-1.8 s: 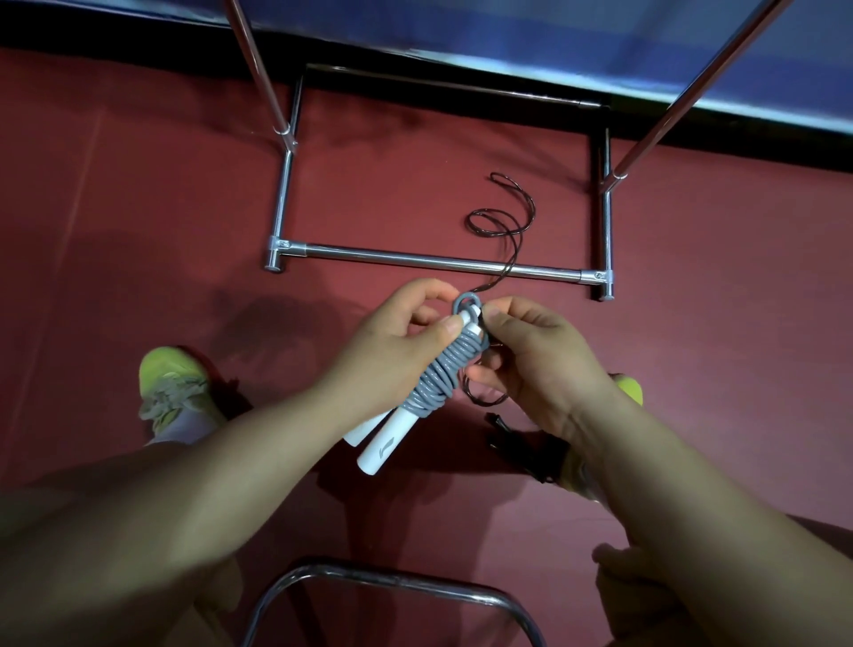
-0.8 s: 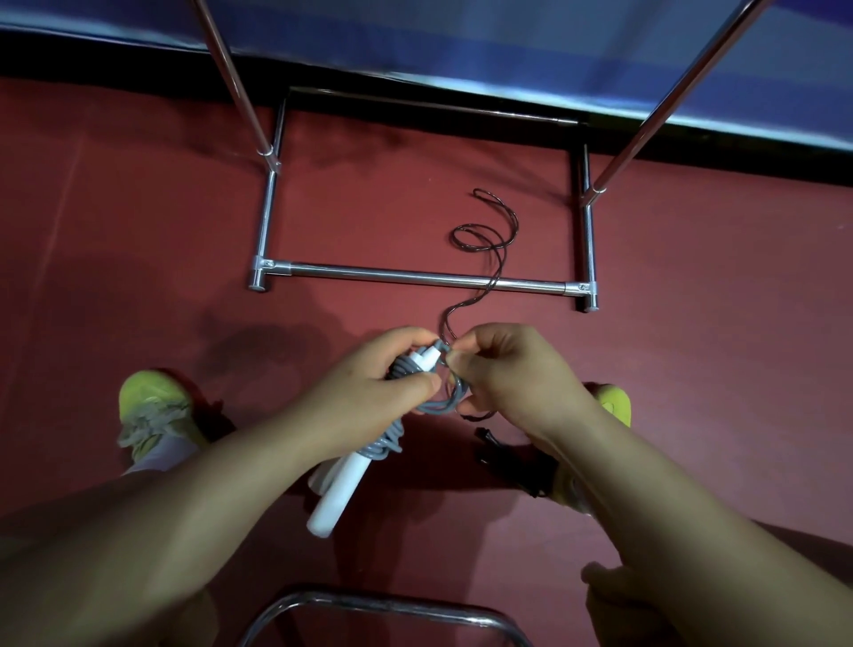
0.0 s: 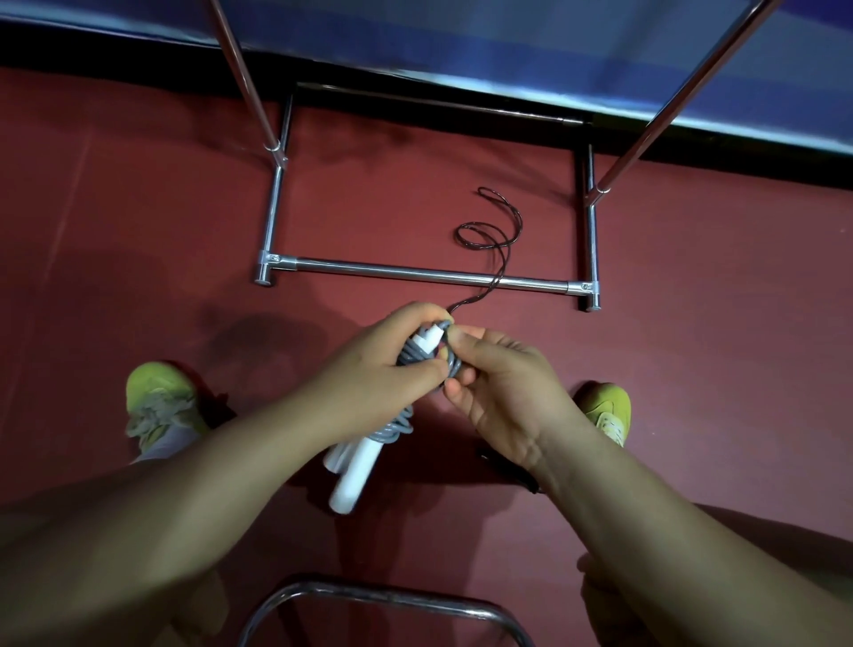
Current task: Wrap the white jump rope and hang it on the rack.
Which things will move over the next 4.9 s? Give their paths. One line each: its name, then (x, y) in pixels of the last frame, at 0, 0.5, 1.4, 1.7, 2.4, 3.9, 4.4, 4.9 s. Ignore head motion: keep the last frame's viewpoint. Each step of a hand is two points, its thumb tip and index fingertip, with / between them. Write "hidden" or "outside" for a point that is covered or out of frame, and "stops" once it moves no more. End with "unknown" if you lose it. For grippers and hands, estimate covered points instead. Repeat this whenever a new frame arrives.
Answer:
white-handled jump rope with gray cord: (392, 416) (395, 393) (398, 380) (400, 385) (395, 408) (403, 403) (477, 438) hidden
left hand: (449, 365)/(464, 332) (442, 334)/(428, 318) (432, 323)/(441, 288) (433, 334)/(448, 296) (442, 369)/(467, 323) (446, 379)/(415, 338) (508, 367)/(537, 403) unknown
right hand: (441, 331)/(434, 334) (446, 327)/(440, 333) (458, 308)/(451, 329) (457, 319)/(452, 331) (447, 347)/(454, 349) (469, 326)/(450, 338) (553, 298)/(609, 346) unknown

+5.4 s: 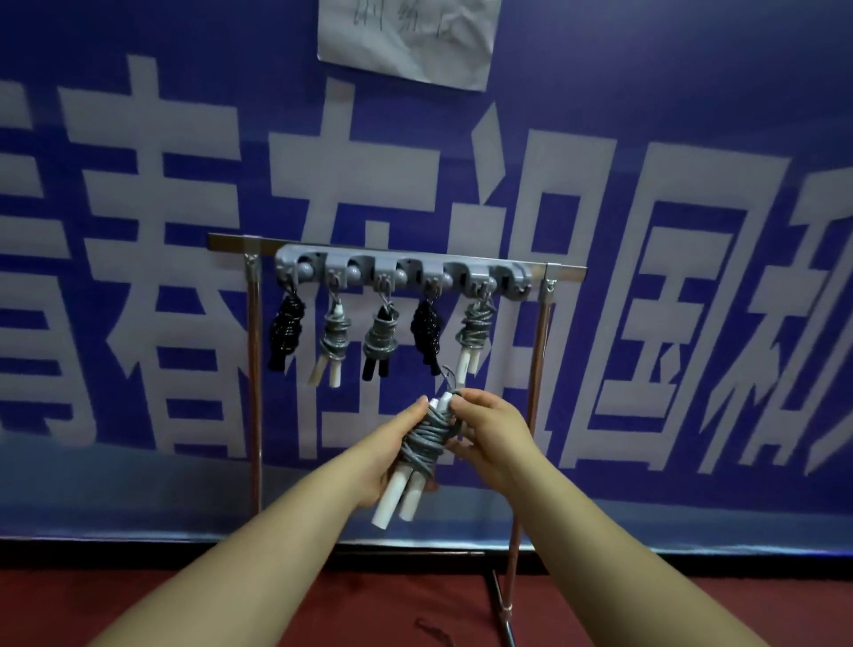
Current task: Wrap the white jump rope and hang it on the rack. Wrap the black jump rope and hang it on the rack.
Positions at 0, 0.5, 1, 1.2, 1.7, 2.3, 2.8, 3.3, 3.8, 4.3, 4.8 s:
white-handled jump rope with gray cord: (425, 446) (496, 352) (502, 357) (528, 342) (528, 342) (528, 342) (528, 342) (528, 342) (528, 342) hidden hidden
black jump rope: (435, 632) (435, 632) (435, 632) (435, 632) (435, 632) (435, 632) outside outside outside outside outside
left hand: (434, 396)/(450, 434) (470, 318)/(473, 336) (467, 356)/(465, 373) (439, 426)/(433, 438) outside outside outside outside (364, 612)/(368, 625) outside (324, 646)/(336, 641)
right hand: (448, 401)/(444, 397) (520, 310)/(518, 305) (508, 332)/(522, 338) (471, 429)/(482, 437) outside outside outside (397, 642)/outside (388, 643)/outside (391, 638)/outside outside

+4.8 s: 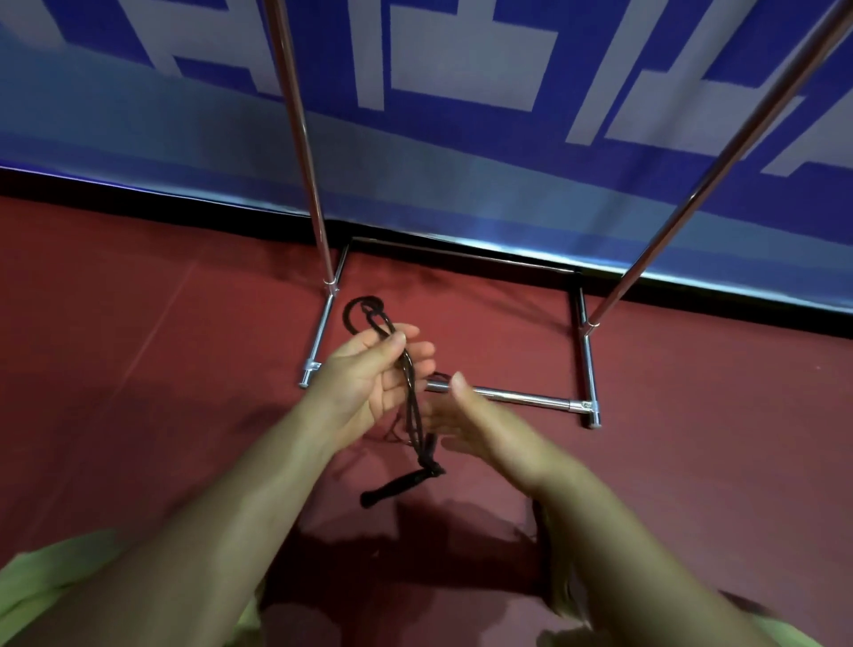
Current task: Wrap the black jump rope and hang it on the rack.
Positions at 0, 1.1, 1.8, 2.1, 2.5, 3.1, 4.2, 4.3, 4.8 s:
black jump rope: (414, 427) (457, 437) (431, 436) (417, 388) (414, 386) (455, 404) (459, 439) (474, 449) (443, 403)
left hand: (404, 335)/(420, 333) (492, 458)/(479, 472) (471, 445)/(457, 448) (440, 376)/(451, 373) (430, 412)/(442, 391) (473, 425)/(484, 432) (462, 486)/(467, 475) (477, 498)/(501, 487) (459, 399)/(468, 391)
right hand: (442, 378)/(401, 409) (513, 331)/(487, 358) (463, 359)/(491, 419) (476, 357)/(440, 418) (458, 412)/(447, 407) (496, 371)/(472, 389) (470, 423)/(480, 433) (473, 412)/(487, 417) (478, 371)/(473, 401)

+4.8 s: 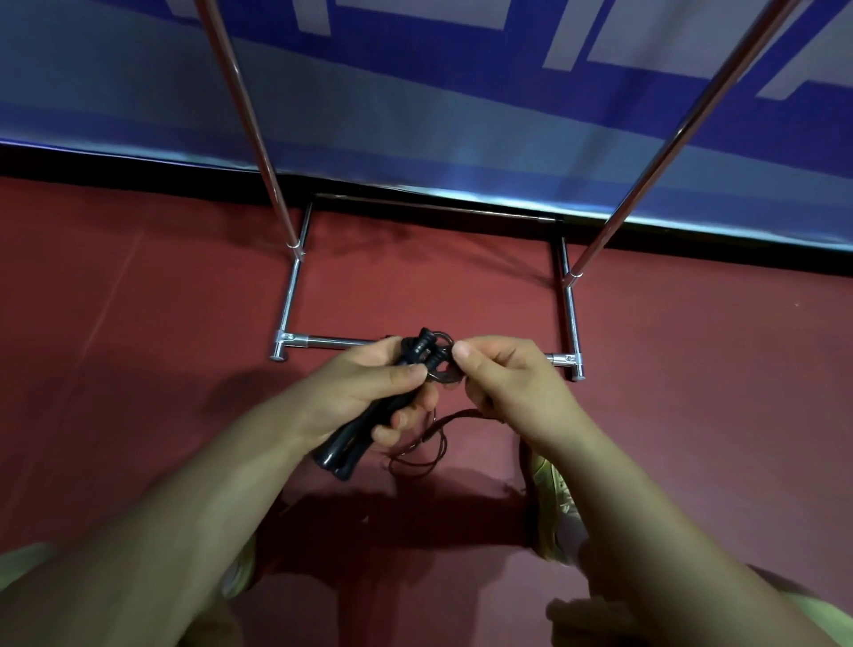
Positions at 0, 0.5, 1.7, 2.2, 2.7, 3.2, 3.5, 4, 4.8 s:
black jump rope: (397, 394) (403, 403) (452, 424) (421, 378) (439, 366) (428, 378) stops
left hand: (429, 374)/(440, 363) (442, 363)/(446, 358) (485, 425)/(476, 423) (423, 361)/(435, 403) (426, 358)/(408, 402) (436, 406)/(424, 402) (406, 336)/(425, 419) (409, 357)/(403, 410) (421, 364)/(415, 408)
right hand: (450, 340)/(446, 374) (446, 343)/(467, 397) (445, 363)/(475, 385) (460, 338)/(462, 373) (465, 345)/(434, 381) (439, 354)/(423, 382) (446, 350)/(435, 365) (444, 368)/(451, 412) (448, 353)/(452, 390)

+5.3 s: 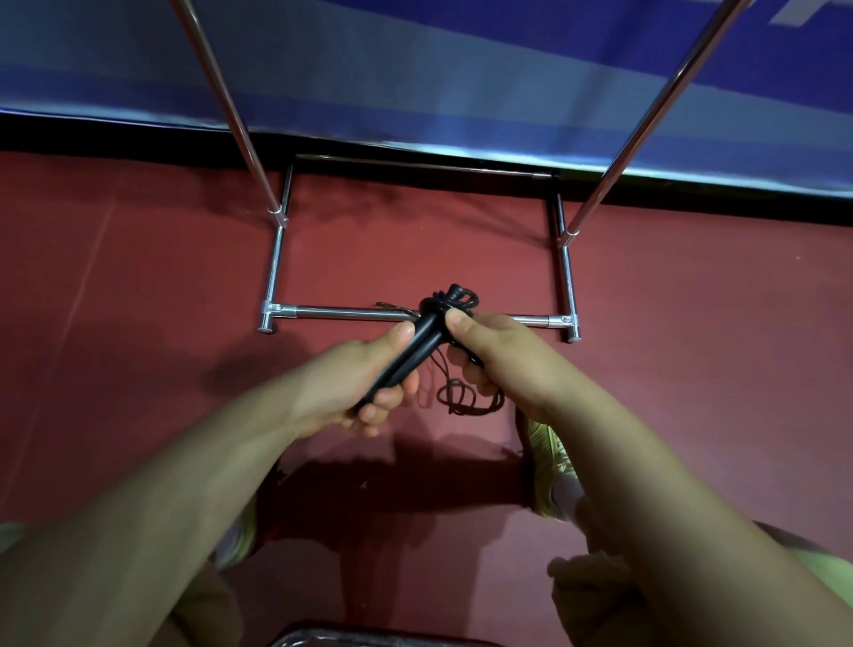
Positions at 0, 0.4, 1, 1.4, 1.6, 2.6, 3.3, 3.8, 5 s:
black jump rope: (426, 336) (426, 322) (421, 326) (424, 325) (419, 329) (429, 336) (428, 328) (425, 318) (444, 308)
left hand: (419, 320)/(421, 388) (407, 331)/(385, 369) (399, 303)/(415, 358) (402, 307)/(414, 384) (398, 317)/(407, 380) (416, 333)/(430, 383) (402, 323)/(405, 386) (397, 330)/(384, 359) (408, 295)/(431, 391)
right hand: (442, 308)/(446, 343) (435, 321)/(442, 369) (436, 310)/(436, 345) (443, 300)/(448, 349) (442, 304)/(455, 364) (435, 314)/(439, 344) (444, 318)/(445, 358) (443, 307)/(431, 354) (471, 293)/(492, 370)

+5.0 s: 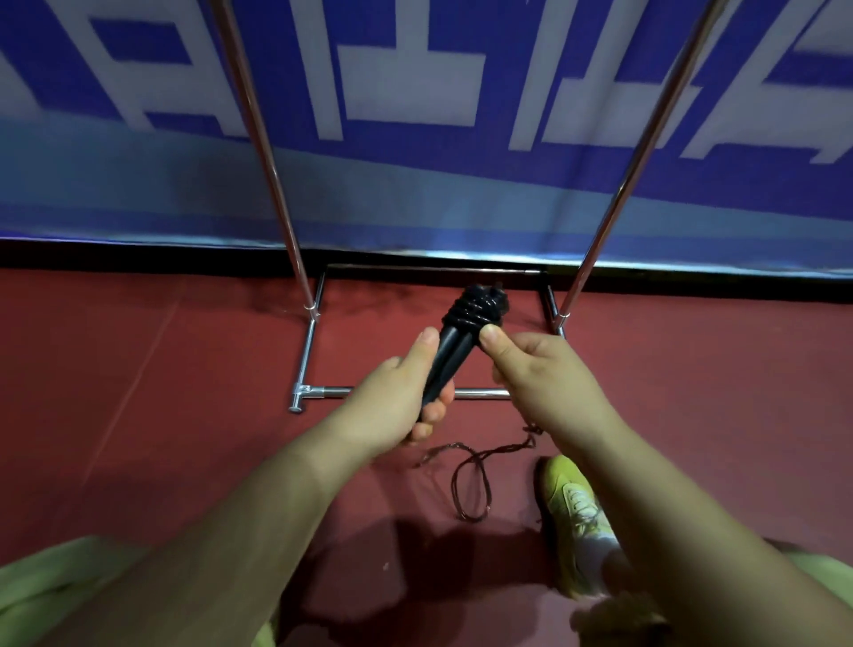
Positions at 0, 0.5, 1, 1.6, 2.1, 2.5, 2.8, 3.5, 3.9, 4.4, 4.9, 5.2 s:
black jump rope: (460, 334) (775, 168) hidden hidden hidden hidden hidden hidden hidden hidden hidden hidden
left hand: (435, 325)/(454, 395) (678, 166)/(470, 321) unknown

